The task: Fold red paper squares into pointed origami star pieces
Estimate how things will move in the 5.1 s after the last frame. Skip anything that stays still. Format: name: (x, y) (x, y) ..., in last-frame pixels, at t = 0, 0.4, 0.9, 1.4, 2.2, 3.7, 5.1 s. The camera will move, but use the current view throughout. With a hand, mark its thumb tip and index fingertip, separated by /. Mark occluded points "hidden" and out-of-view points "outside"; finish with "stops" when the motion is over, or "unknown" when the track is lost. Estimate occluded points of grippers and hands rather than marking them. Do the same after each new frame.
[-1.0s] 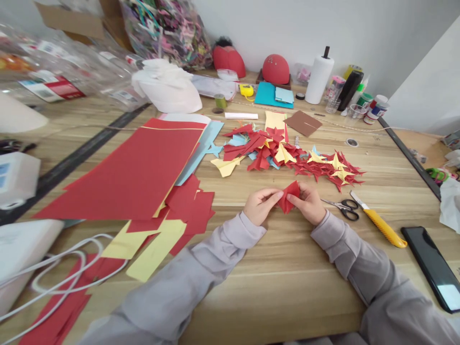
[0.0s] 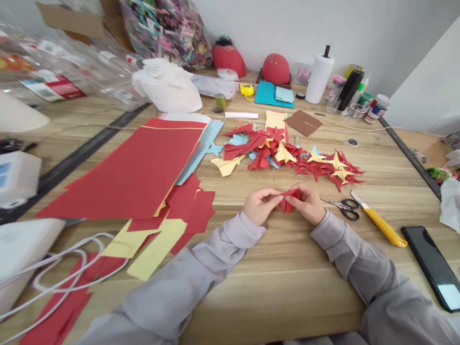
folded red origami paper: (289, 199) (288, 202) (285, 207) (284, 208) (285, 206) (284, 205) (282, 194)
left hand: (285, 198)/(284, 195) (286, 198)/(287, 196) (287, 200)/(287, 198) (287, 199)/(284, 199) (286, 199)/(290, 198) (284, 197)/(284, 195) (281, 194)/(278, 187)
right hand: (285, 197)/(288, 196) (282, 201)/(286, 203) (280, 207)/(283, 208) (280, 207)/(282, 208) (280, 205)/(283, 206) (280, 204)/(284, 205) (290, 189)/(288, 198)

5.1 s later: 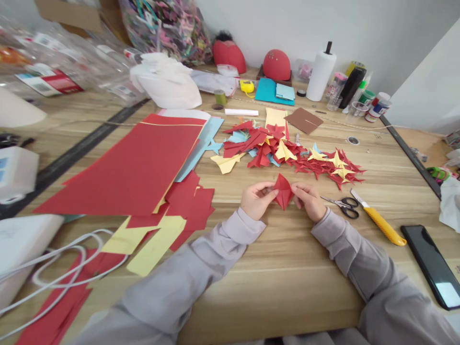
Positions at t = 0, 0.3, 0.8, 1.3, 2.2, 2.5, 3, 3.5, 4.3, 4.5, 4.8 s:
folded red origami paper: (282, 192) (282, 195) (282, 196) (282, 196) (285, 204) (286, 210) stops
left hand: (281, 191)/(278, 185) (283, 192)/(280, 185) (284, 192)/(282, 188) (284, 192)/(282, 190) (283, 194)/(284, 188) (284, 197)/(284, 194) (279, 187)/(279, 187) (282, 192)/(281, 191) (280, 186)/(280, 197) (290, 198)/(284, 199) (289, 197)/(285, 203)
right hand: (290, 187)/(288, 196) (287, 190)/(287, 197) (283, 198)/(285, 198) (289, 188)/(288, 199) (284, 201)/(291, 205) (283, 207)/(291, 210) (283, 206)/(293, 208) (283, 204)/(292, 207) (282, 206)/(293, 209) stops

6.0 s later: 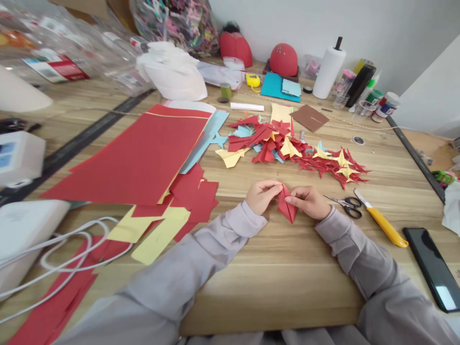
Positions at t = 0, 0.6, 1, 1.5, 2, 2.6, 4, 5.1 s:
folded red origami paper: (287, 203) (288, 203) (288, 205) (286, 205) (286, 205) (285, 203) (287, 189) (288, 193)
left hand: (286, 187)/(286, 192) (287, 188)/(287, 189) (285, 188)/(285, 188) (282, 185)/(284, 186) (292, 192)/(287, 194) (286, 185)/(288, 193) (287, 191)/(286, 179) (288, 189)/(285, 176)
right hand: (285, 200)/(291, 206) (288, 192)/(289, 204) (287, 193)/(290, 206) (285, 200)/(288, 203) (284, 200)/(288, 204) (283, 200)/(287, 204) (291, 190)/(291, 187) (292, 188)/(293, 197)

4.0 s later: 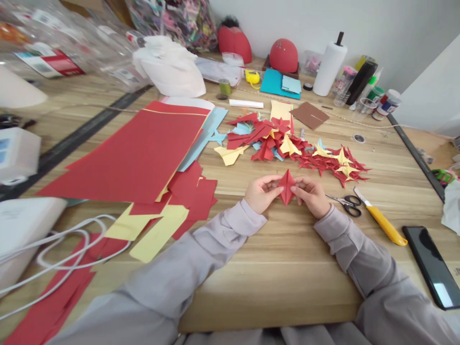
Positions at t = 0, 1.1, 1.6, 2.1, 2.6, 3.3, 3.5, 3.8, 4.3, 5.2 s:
left hand: (286, 189)/(285, 177) (288, 187)/(285, 174) (290, 192)/(288, 183) (288, 189)/(288, 180) (291, 190)/(283, 186) (287, 182)/(282, 180) (289, 186)/(284, 183) (293, 196)/(288, 182) (291, 202)/(288, 181) (293, 201)/(291, 181)
right hand: (290, 188)/(290, 185) (292, 186)/(292, 195) (288, 192)/(290, 199) (288, 193)/(290, 196) (291, 186)/(293, 191) (298, 177)/(302, 187) (289, 186)/(293, 198) (291, 184)/(294, 198) (290, 186)/(292, 196) (291, 186)/(290, 196)

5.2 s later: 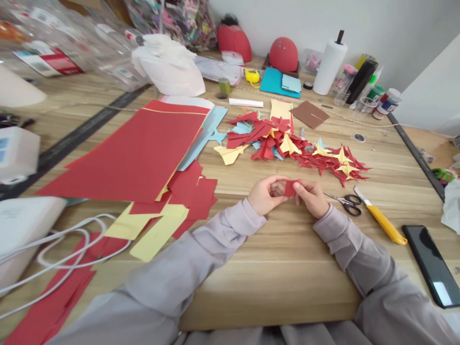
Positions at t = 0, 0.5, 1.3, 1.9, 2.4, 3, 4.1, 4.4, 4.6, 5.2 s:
folded red origami paper: (291, 188) (293, 187) (292, 196) (295, 185) (292, 183) (296, 183) (292, 191) (292, 182) (291, 181) (295, 175)
left hand: (293, 200)/(291, 180) (291, 199)/(289, 187) (292, 204)/(294, 182) (293, 198)/(288, 177) (292, 194)/(286, 175) (291, 196)/(288, 178) (291, 203)/(290, 182) (289, 194)/(285, 178) (288, 190)/(283, 176) (291, 170)/(291, 178)
right hand: (291, 185)/(290, 195) (284, 191)/(287, 192) (287, 190)/(292, 200) (283, 191)/(290, 193) (293, 180)/(296, 194) (286, 190)/(288, 193) (291, 182)/(290, 192) (294, 178)/(291, 179) (288, 183)/(289, 186) (300, 172)/(296, 180)

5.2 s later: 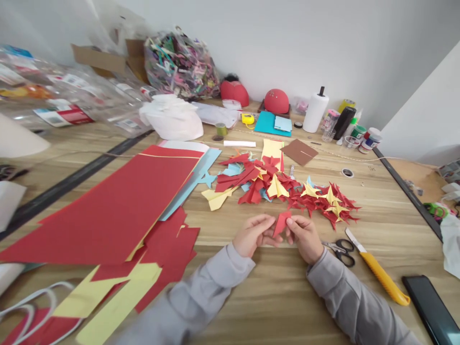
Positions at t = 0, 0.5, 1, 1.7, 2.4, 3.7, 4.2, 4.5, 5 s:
left hand: (276, 220)/(278, 226) (284, 225)/(279, 209) (282, 227)/(284, 211) (281, 226)/(284, 209) (273, 222)/(276, 223) (275, 227)/(279, 215) (277, 225)/(278, 221) (278, 225)/(277, 224) (281, 225)/(281, 219)
right hand: (287, 220)/(284, 226) (291, 216)/(284, 210) (287, 219)/(286, 226) (288, 218)/(286, 224) (280, 232)/(282, 221) (293, 225)/(286, 224) (290, 225)/(287, 222) (289, 223)/(290, 217) (289, 222)/(291, 219)

